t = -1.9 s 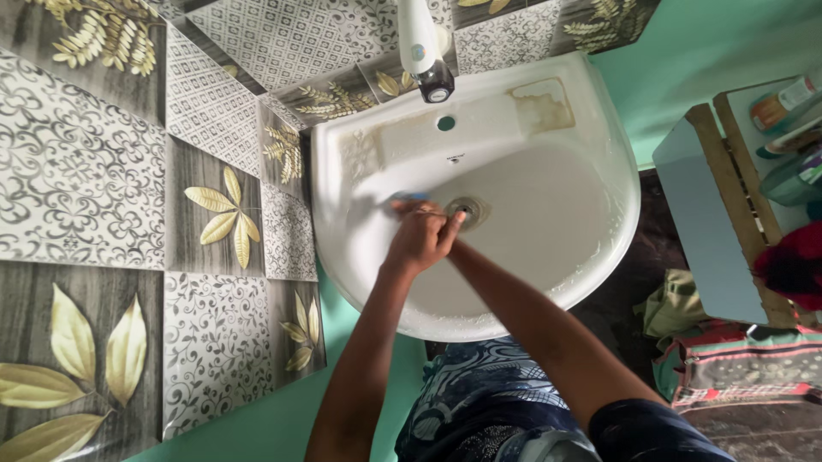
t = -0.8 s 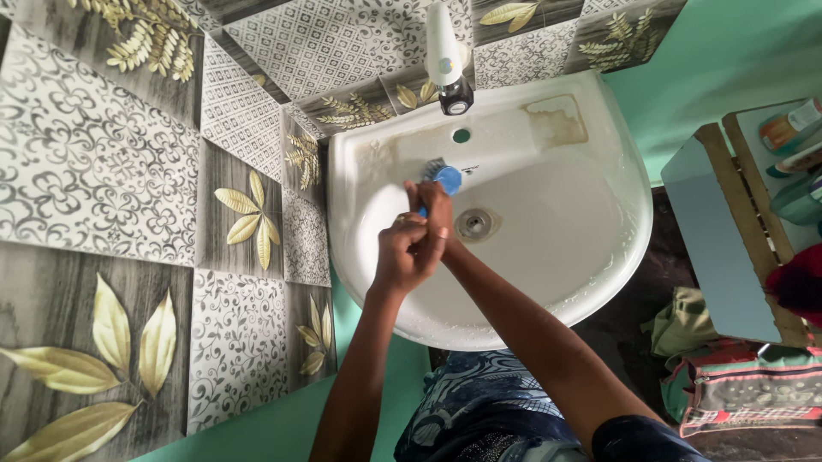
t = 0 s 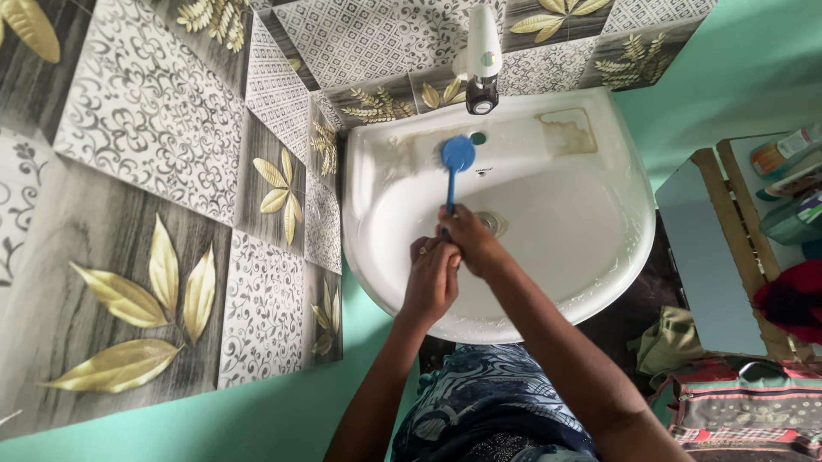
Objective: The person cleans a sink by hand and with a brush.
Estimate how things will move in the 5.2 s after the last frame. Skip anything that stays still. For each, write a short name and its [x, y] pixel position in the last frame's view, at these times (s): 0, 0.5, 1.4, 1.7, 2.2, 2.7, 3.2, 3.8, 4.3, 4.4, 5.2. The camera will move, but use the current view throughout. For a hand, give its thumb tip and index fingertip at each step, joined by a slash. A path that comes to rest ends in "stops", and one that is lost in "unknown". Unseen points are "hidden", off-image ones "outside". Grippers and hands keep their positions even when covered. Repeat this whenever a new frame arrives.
blue scrub brush with round head: [456, 162] [420, 148] [390, 149] [391, 182] [392, 148] [391, 162] [423, 152] [429, 154] [506, 153] [498, 151] [469, 143]
left hand: [457, 254]/[458, 255] [463, 256]/[451, 219] [437, 240]/[416, 207] [460, 258]/[448, 239] [428, 227]/[423, 207] [384, 217]/[383, 204] [381, 199]/[388, 200] [395, 177]/[409, 181] [457, 172]/[467, 190] [460, 174]/[470, 189] [430, 185]/[440, 198]
right hand: [441, 208]/[438, 216] [434, 192]/[444, 191] [416, 205]/[418, 202] [420, 224]/[426, 224] [399, 189]/[405, 198] [362, 194]/[379, 199] [379, 177]/[397, 189] [389, 179]/[399, 186] [451, 168]/[464, 182] [447, 168]/[457, 180] [423, 178]/[434, 184]

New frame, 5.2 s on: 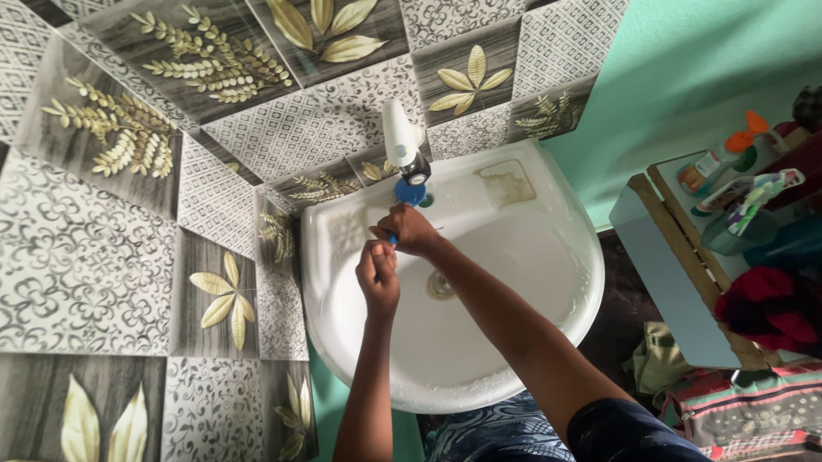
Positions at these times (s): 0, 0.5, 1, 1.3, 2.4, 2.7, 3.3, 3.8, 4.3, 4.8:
blue scrub brush with round head: [410, 194] [424, 192] [454, 172] [491, 170] [490, 180] [496, 177] [510, 186] [503, 185] stops
left hand: [376, 245]/[390, 254] [409, 245]/[419, 255] [431, 220]/[439, 230] [473, 210]/[477, 220] [432, 205]/[442, 222] [438, 197]/[448, 216] [458, 201]/[467, 220] [450, 214]/[462, 231] [447, 211]/[458, 228] [463, 216]/[471, 229]
right hand: [374, 233]/[387, 236] [391, 232]/[407, 236] [414, 206]/[428, 212] [449, 200]/[467, 207] [436, 200]/[455, 214] [440, 194]/[458, 210] [459, 205]/[472, 213] [450, 208]/[467, 218] [444, 212]/[455, 215] [450, 209]/[462, 216]

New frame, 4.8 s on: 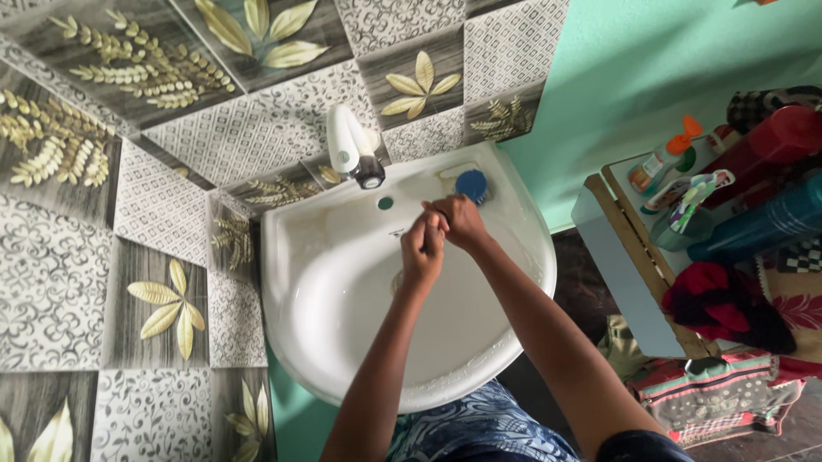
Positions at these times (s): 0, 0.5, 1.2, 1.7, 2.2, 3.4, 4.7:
blue scrub brush with round head: [470, 186] [480, 184] [473, 181] [473, 199] [453, 191] [452, 198] [464, 200]
left hand: [434, 216]/[443, 229] [442, 218]/[450, 232] [451, 210]/[456, 219] [449, 219]/[456, 228] [432, 217]/[438, 228] [419, 224]/[427, 236] [431, 227]/[437, 238]
right hand: [424, 210]/[437, 217] [435, 211]/[450, 217] [435, 208]/[436, 205] [438, 219]/[445, 220] [417, 209]/[426, 212] [416, 226]/[422, 222] [423, 225]/[427, 222]

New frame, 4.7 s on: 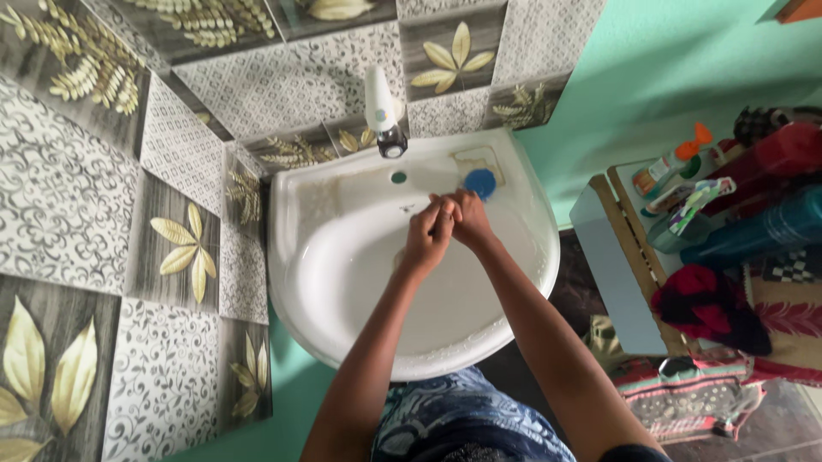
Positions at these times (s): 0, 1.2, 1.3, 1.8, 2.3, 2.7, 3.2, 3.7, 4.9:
blue scrub brush with round head: [479, 185] [469, 195] [474, 192] [472, 190] [465, 195] [468, 178] [476, 180] [482, 186] [487, 184]
left hand: [448, 205]/[451, 217] [444, 211]/[446, 219] [452, 214]/[453, 225] [450, 211]/[453, 225] [428, 198]/[434, 216] [454, 200]/[456, 209] [450, 186]/[453, 201] [444, 194]/[449, 210] [455, 198]/[460, 212]

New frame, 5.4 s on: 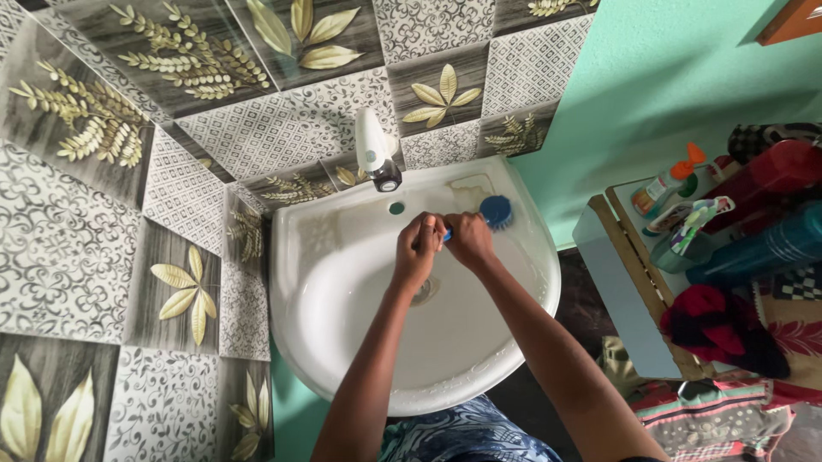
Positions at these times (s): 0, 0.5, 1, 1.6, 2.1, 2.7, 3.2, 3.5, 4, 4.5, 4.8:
blue scrub brush with round head: [492, 212] [481, 204] [470, 209] [476, 207] [450, 205] [450, 202] [467, 198] [480, 204] [479, 204] [470, 198] [490, 200]
left hand: [432, 216]/[442, 233] [445, 219]/[451, 235] [442, 218]/[447, 234] [449, 225]/[451, 236] [431, 222]/[435, 232] [426, 214]/[431, 228] [442, 220]/[447, 228] [431, 217]/[439, 234] [453, 219]/[456, 235] [457, 220]/[460, 231] [460, 224]/[464, 234]
right hand: [439, 233]/[445, 228] [436, 227]/[434, 220] [430, 225]/[432, 225] [432, 226]/[433, 217] [413, 224]/[414, 217] [415, 222]/[417, 217] [427, 225]/[426, 215] [432, 228]/[438, 225] [438, 226]/[439, 222] [431, 223]/[430, 216] [442, 228]/[441, 218]

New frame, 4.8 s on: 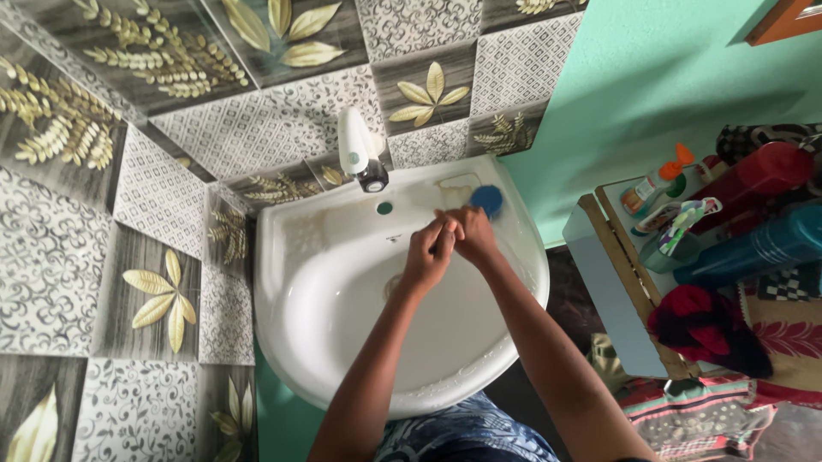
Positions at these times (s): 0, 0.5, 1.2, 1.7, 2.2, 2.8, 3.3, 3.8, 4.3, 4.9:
blue scrub brush with round head: [484, 201] [467, 202] [472, 209] [473, 205] [455, 203] [442, 205] [440, 196] [439, 214] [396, 220] [349, 234]
left hand: [453, 225]/[456, 235] [441, 229]/[443, 237] [447, 251]/[451, 260] [469, 244]/[471, 251] [463, 230]/[466, 232] [447, 226]/[451, 228] [444, 226]/[446, 227] [418, 246]/[422, 254] [360, 244]/[372, 254] [381, 251]/[385, 256]
right hand: [436, 228]/[435, 218] [424, 223]/[427, 223] [434, 238]/[438, 235] [439, 227]/[455, 232] [427, 220]/[441, 226] [417, 223]/[424, 225] [412, 214]/[427, 223] [404, 240]/[401, 233] [361, 242]/[366, 243] [344, 244]/[363, 254]

